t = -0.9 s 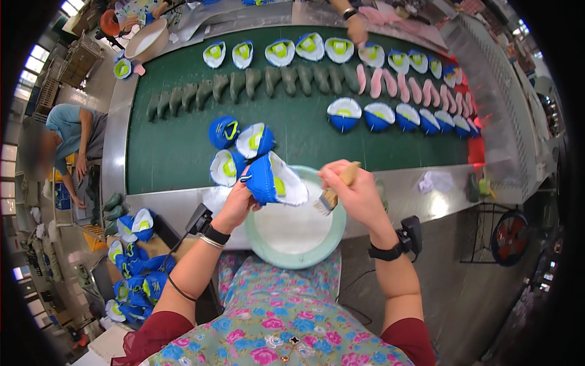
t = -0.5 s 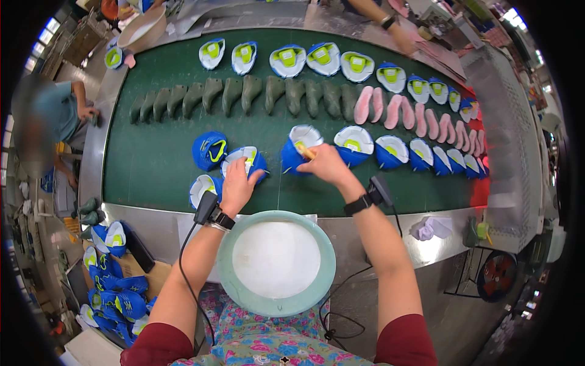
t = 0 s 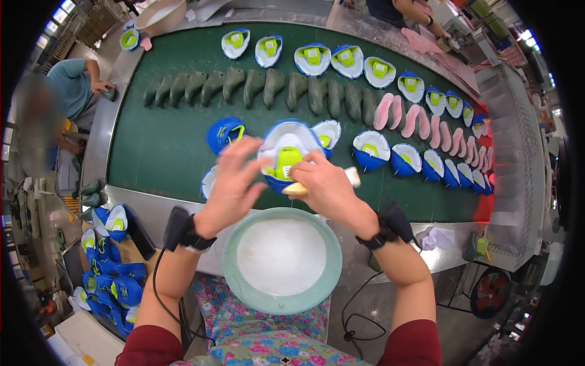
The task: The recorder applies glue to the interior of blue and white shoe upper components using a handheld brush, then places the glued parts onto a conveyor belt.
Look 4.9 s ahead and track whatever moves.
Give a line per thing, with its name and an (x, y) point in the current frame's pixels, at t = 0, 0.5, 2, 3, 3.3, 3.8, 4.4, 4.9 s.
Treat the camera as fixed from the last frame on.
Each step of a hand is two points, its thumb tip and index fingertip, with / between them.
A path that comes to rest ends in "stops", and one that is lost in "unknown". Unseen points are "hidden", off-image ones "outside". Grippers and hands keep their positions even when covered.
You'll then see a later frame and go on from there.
wooden-handled glue brush: (320, 184) (317, 278) (330, 286) (301, 169) (295, 146) (252, 157) (276, 226) (291, 267)
blue and white shoe upper: (291, 154) (234, 329) (263, 261) (276, 170) (296, 138) (312, 146) stops
blue and white shoe upper: (225, 135) (225, 135) (225, 135) (225, 135) (240, 136) (197, 163) (160, 269) (201, 333)
left hand: (260, 188)/(268, 164) (226, 329)/(232, 301) (243, 257)/(250, 247) (261, 177)/(263, 150) (254, 155)/(245, 126) (231, 194)/(206, 149) (187, 272)/(183, 230) (179, 331)/(203, 315)
right hand: (293, 201)/(294, 183) (307, 265)/(299, 260) (322, 286)/(325, 281) (278, 186)/(280, 180) (298, 156)/(301, 152) (228, 183)/(232, 165) (193, 276)/(194, 268) (286, 266)/(291, 261)

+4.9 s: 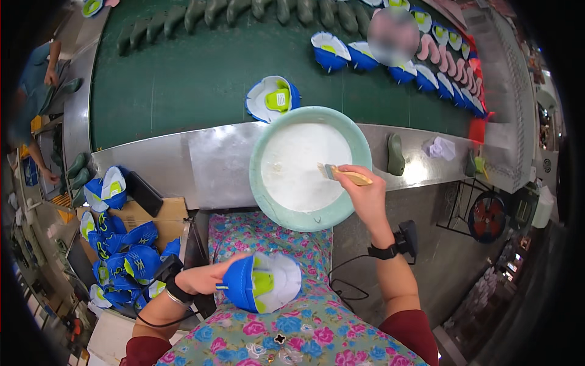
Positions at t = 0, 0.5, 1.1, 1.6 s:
wooden-handled glue brush: (346, 175) (349, 185) (364, 217) (366, 188)
blue and white shoe upper: (261, 283) (294, 205) (298, 185) (282, 195)
left hand: (235, 290)/(253, 260) (278, 205)/(277, 184) (283, 200)/(276, 173) (270, 191)/(284, 185)
right hand: (341, 175)/(344, 169) (346, 193)/(345, 179) (356, 211)/(357, 215) (358, 180)/(360, 177)

